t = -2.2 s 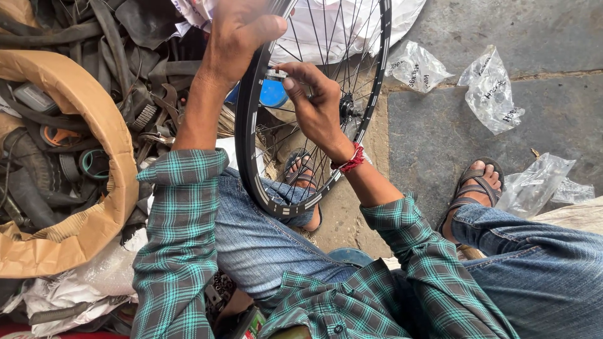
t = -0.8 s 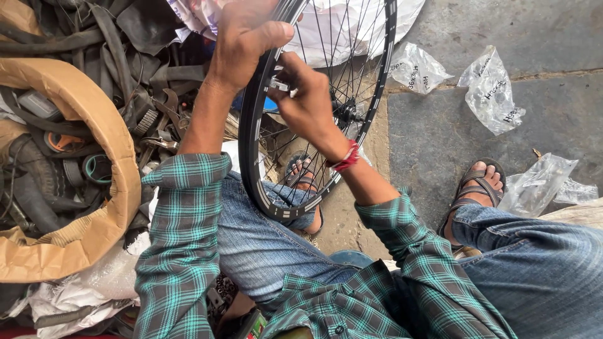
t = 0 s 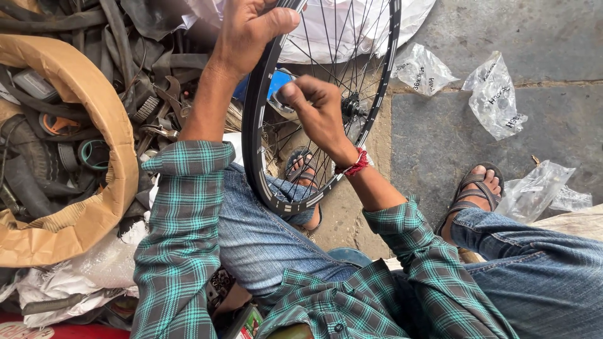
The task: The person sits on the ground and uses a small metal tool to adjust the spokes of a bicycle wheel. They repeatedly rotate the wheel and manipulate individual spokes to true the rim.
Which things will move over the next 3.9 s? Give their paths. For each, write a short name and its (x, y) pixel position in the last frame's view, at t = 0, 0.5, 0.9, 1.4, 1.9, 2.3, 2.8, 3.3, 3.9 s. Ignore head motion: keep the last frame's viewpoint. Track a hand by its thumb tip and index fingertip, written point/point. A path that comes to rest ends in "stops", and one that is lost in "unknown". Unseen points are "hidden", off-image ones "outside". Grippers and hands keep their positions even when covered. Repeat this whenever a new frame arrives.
right hand: (287, 89)/(279, 92) (285, 107)/(272, 94) (279, 114)/(266, 103) (266, 109)/(280, 95) (285, 100)/(269, 108) (268, 114)/(282, 100) (283, 105)/(282, 97) (285, 103)/(279, 98) (281, 104)/(268, 104)

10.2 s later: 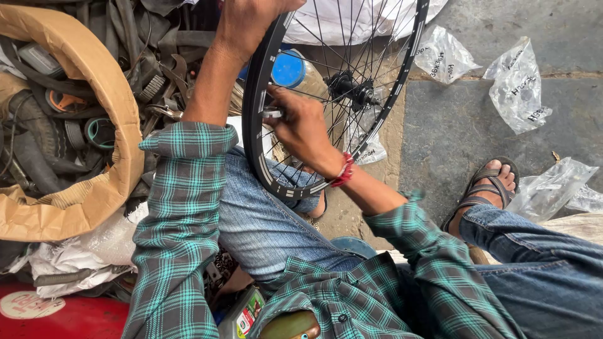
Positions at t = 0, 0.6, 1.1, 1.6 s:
small metal spoke wrench: (272, 113) (273, 108) (275, 104) (293, 105)
right hand: (267, 118)/(266, 86) (268, 124)/(265, 88) (263, 116)/(278, 101) (299, 109)/(301, 103)

